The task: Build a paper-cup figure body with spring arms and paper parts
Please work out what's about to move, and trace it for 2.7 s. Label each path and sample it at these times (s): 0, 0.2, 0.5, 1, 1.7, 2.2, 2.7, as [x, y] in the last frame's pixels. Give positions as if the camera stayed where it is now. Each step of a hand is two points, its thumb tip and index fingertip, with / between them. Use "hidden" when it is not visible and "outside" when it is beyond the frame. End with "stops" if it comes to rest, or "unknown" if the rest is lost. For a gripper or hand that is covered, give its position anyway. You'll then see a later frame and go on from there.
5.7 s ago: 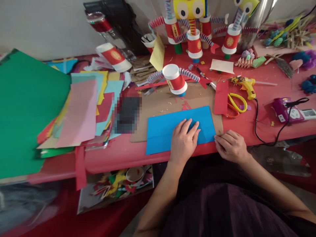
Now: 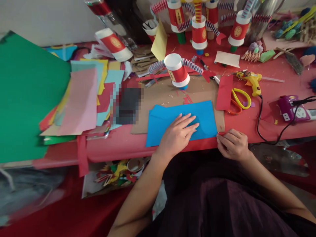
narrow blue paper strip: [177, 120] [178, 120] [189, 124] [203, 124] stops
left hand: [196, 129]/[201, 124] [200, 133]/[198, 122] [193, 140]/[198, 137] [204, 141]/[210, 139] [207, 136]/[209, 122] stops
right hand: [218, 138]/[216, 140] [218, 138]/[216, 139] [218, 138]/[216, 140] [219, 138]/[216, 141] [219, 138]/[217, 142] [220, 129]/[213, 125] [220, 120]/[209, 119]

